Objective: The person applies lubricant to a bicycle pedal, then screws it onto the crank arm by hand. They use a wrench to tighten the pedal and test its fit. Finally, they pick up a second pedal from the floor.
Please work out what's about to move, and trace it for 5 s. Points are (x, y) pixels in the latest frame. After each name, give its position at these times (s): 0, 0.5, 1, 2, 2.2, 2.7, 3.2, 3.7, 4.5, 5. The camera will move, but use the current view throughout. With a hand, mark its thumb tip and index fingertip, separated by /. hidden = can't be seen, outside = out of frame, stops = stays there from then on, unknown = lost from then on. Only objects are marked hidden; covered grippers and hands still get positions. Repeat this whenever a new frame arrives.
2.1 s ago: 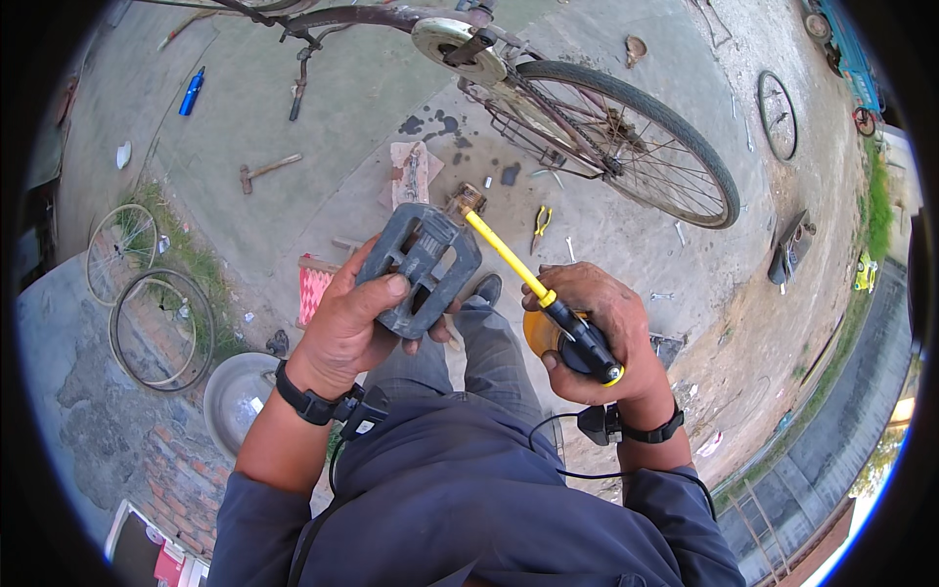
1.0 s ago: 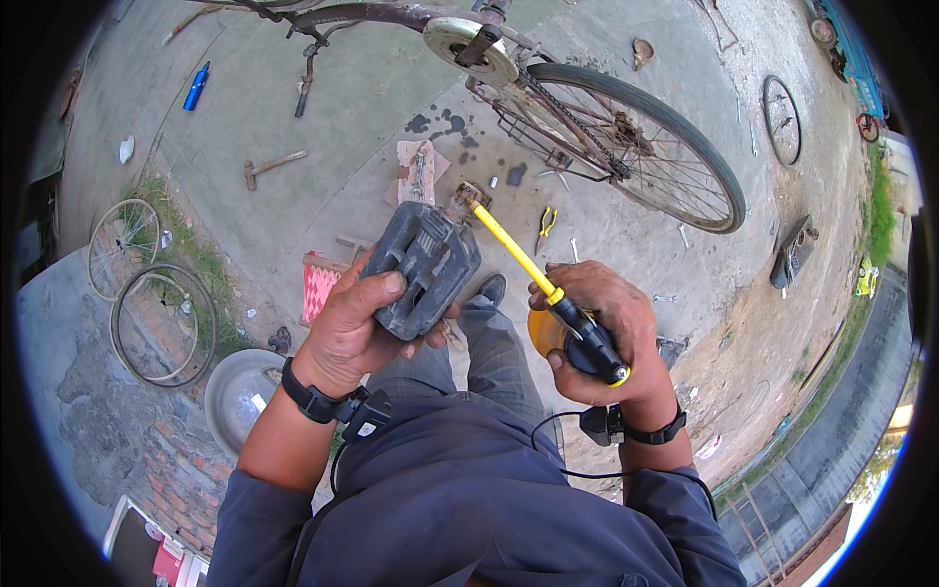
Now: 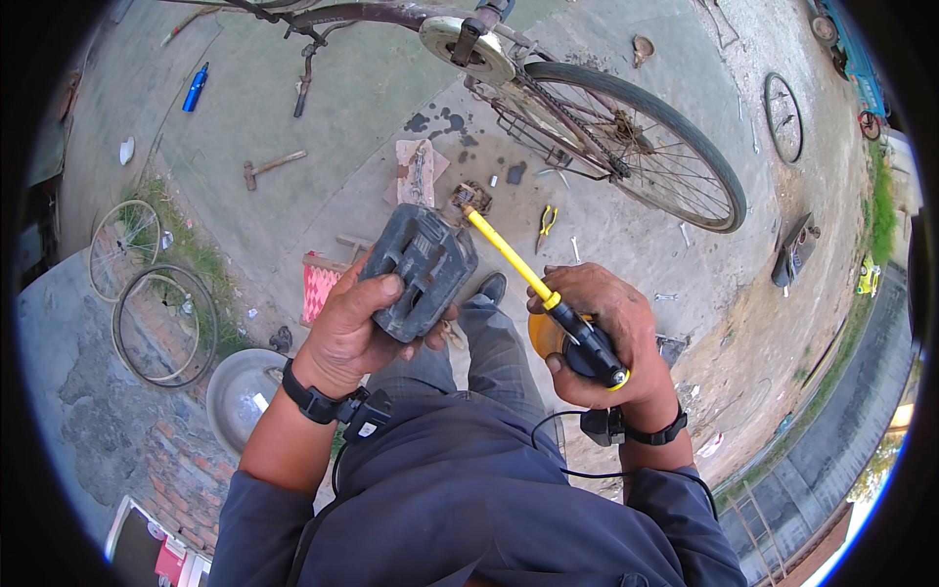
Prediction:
dark gray bicycle pedal: (418, 271) (418, 275) (417, 280) (392, 218) (406, 221) (410, 172) (362, 154) (441, 163) (430, 188) (411, 164)
orange oil can with yellow spout: (572, 338) (576, 334) (565, 337) (652, 308) (645, 317) (596, 332) (524, 330) (526, 296) (521, 290) hidden
left hand: (389, 274)/(431, 247) (379, 272)/(437, 266) (373, 277)/(442, 283) (375, 225)/(396, 196) (393, 228)/(411, 202) (407, 167)/(419, 152) (363, 149)/(372, 149) (439, 166)/(443, 160) (421, 196)/(439, 178) (403, 186)/(416, 150)
right hand: (562, 354)/(557, 302) (559, 353)/(554, 302) (553, 357)/(548, 305) (630, 302)/(657, 270) (626, 309)/(653, 286) (589, 332)/(604, 334) (522, 336)/(532, 346) (518, 298)/(526, 309) (558, 284)/(574, 292) (430, 167)/(444, 148)

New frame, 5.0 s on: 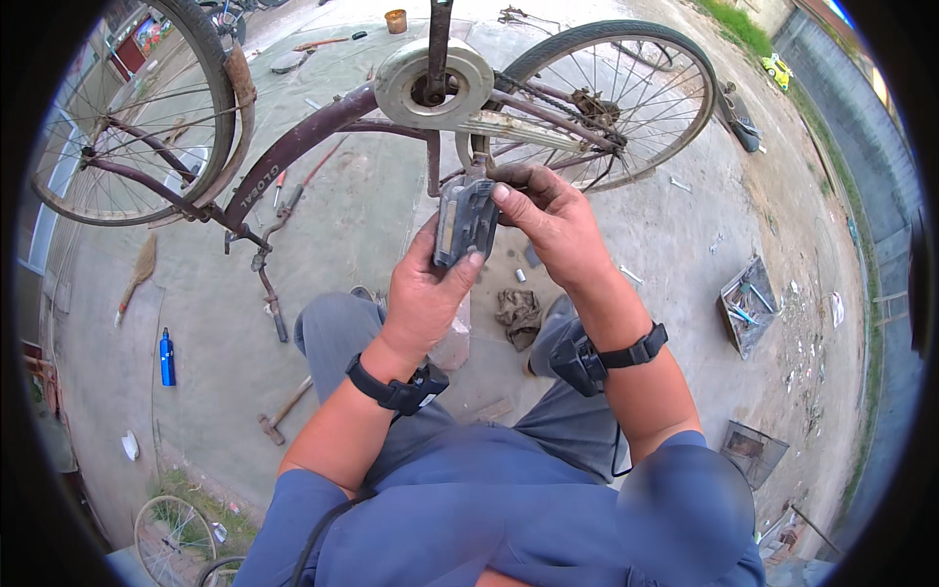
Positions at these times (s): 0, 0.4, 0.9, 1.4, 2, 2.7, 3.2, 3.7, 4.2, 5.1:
dark gray bicycle pedal: (467, 222) (480, 135) (479, 78) (478, 52) (473, 47) (461, 44) (455, 30) (457, 34) (453, 33) (452, 72)
left hand: (475, 256)/(457, 210) (503, 200)/(465, 134) (438, 62)/(456, 58) (430, 33)/(458, 38) (429, 27)/(443, 25) (484, 80)/(413, 11) (476, 67)/(411, 12) (473, 71)/(403, 17) (439, 46)/(410, 17) (415, 39)/(460, 35)
right hand: (496, 193)/(491, 175) (461, 167)/(489, 96) (488, 56)/(488, 52) (520, 24)/(469, 31) (523, 24)/(466, 24) (511, 30)/(456, 28) (499, 22)/(465, 19) (480, 53)/(496, 21) (453, 101)/(477, 26) (464, 127)/(472, 52)

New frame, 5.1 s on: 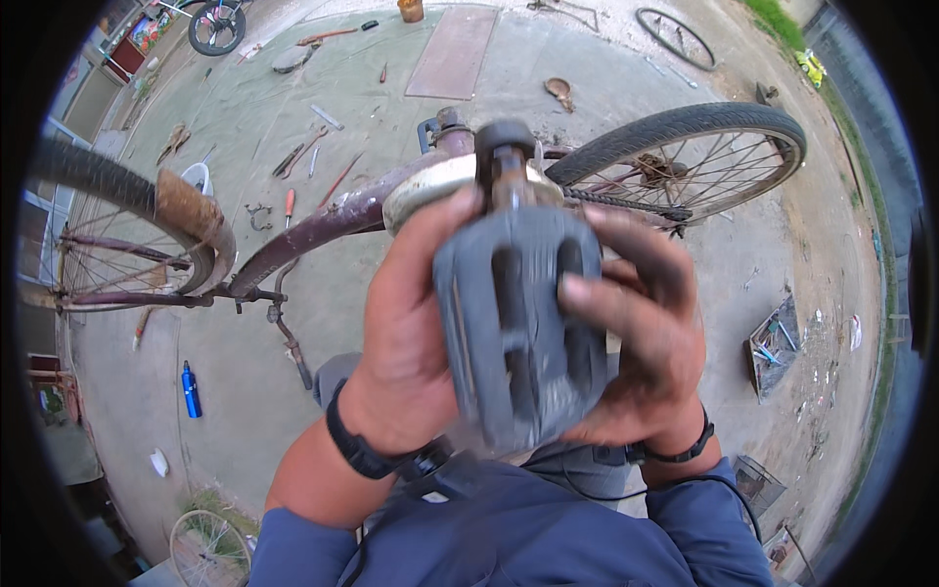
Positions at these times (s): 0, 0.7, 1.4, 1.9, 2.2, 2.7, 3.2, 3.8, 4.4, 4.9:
dark gray bicycle pedal: (521, 323) (508, 370) (510, 370) (499, 373) (503, 369) (506, 369) (508, 371) (507, 375) (500, 376) (513, 379)
left hand: (445, 208)/(532, 204) (457, 234)/(517, 245) (464, 262)/(499, 268) (468, 269)/(495, 265) (471, 261)/(504, 258) (469, 261)/(498, 264) (475, 264)/(502, 260) (487, 267)/(505, 265) (479, 255)/(504, 254) (476, 259)/(510, 259)
right hand: (533, 416)/(558, 282) (550, 472)/(540, 336) (508, 497)/(551, 305) (499, 491)/(526, 336) (518, 481)/(512, 334) (514, 473)/(503, 332) (537, 459)/(502, 343) (538, 392)/(495, 345) (531, 374)/(485, 345) (490, 415)/(496, 337)

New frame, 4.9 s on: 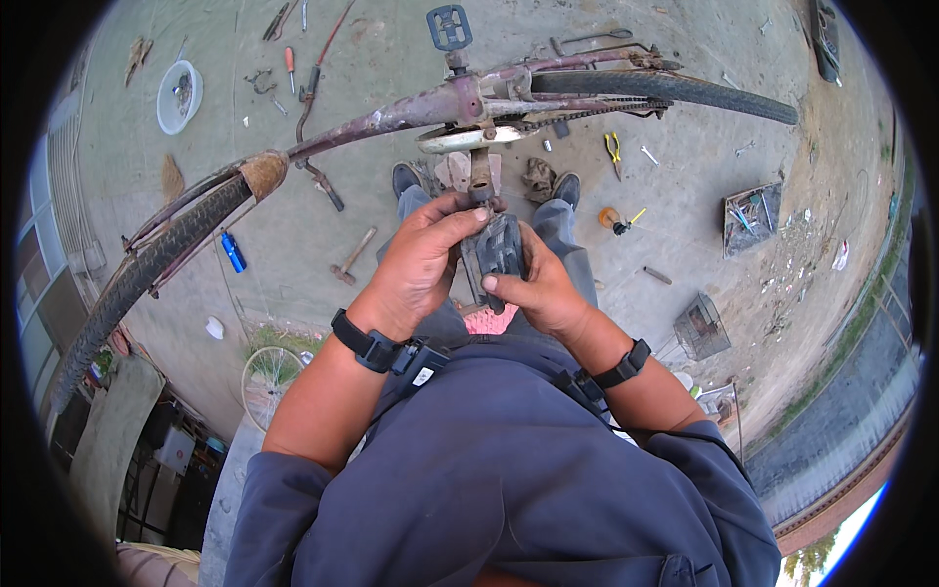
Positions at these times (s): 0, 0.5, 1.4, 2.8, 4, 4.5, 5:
right hand: (484, 279)/(489, 225) (494, 284)/(495, 227) (503, 283)/(496, 232) (498, 267)/(480, 252) stops

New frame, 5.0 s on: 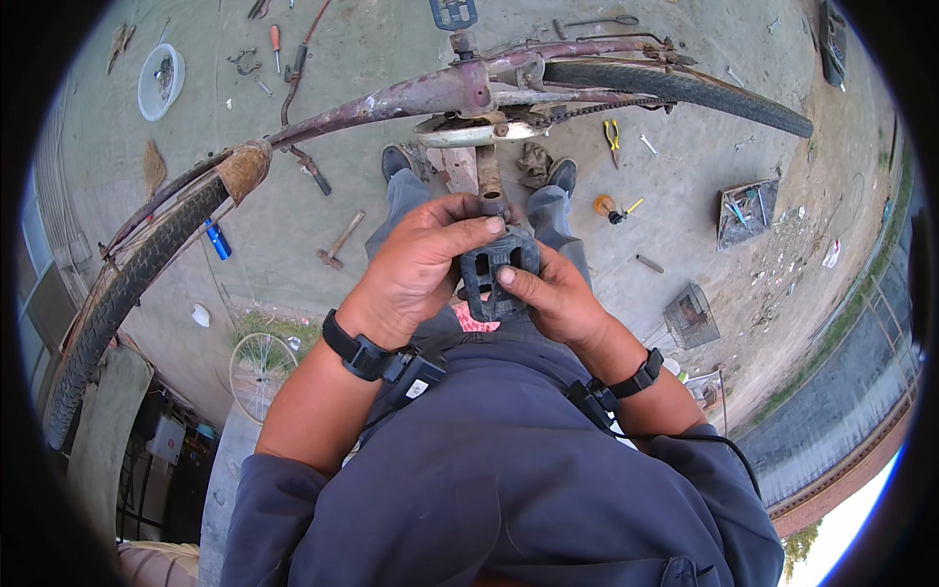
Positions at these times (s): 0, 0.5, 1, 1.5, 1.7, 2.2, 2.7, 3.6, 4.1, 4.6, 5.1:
dark gray bicycle pedal: (500, 274) (503, 282) (503, 271) (502, 273) (500, 273) (500, 272) (501, 271) (504, 272) (507, 273) (507, 273) (516, 290)
left hand: (491, 220)/(509, 208) (494, 228)/(514, 219) (495, 224)/(512, 210) (498, 221)/(503, 216) (497, 217)/(507, 217) (496, 216)/(508, 214) (495, 217)/(511, 212) (495, 218)/(512, 210) (498, 218)/(513, 209) (492, 212)/(520, 209) (496, 239)/(522, 231)

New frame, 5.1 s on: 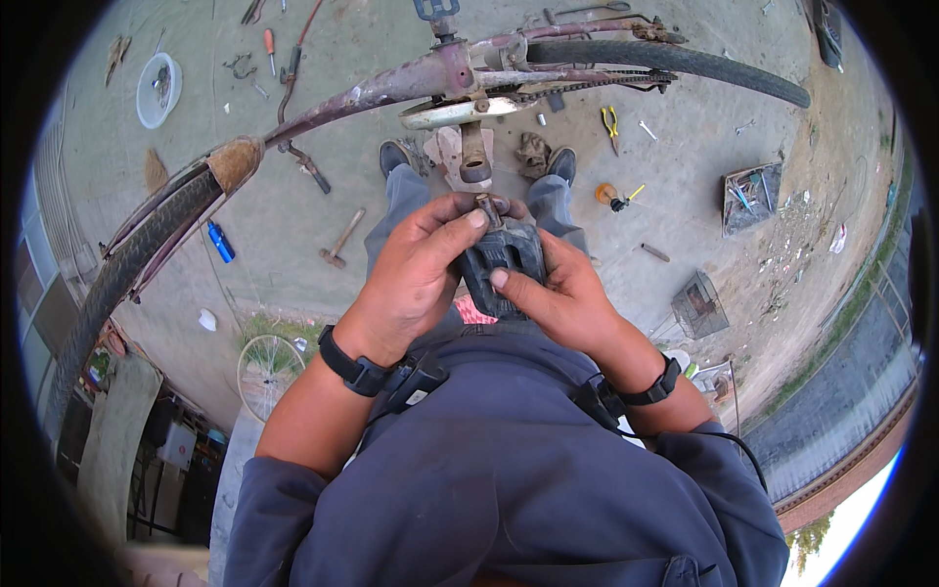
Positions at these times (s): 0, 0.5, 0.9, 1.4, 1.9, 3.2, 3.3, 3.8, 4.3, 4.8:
dark gray bicycle pedal: (503, 267) (522, 342) (533, 364) (545, 345) (555, 367) (508, 264) (504, 262) (494, 248) stops
left hand: (479, 213)/(507, 205) (481, 266)/(518, 239) (489, 278)/(522, 238) (504, 308)/(517, 250) (502, 297)/(537, 249) (477, 204)/(495, 194) (481, 205)/(496, 197) (472, 193)/(489, 183) stops
right hand: (497, 279)/(493, 256) (543, 340)/(489, 298) (542, 362)/(506, 298) (539, 353)/(548, 284) (571, 372)/(530, 297) (514, 269)/(510, 229) (510, 266)/(509, 230) (494, 251)/(498, 219) stops

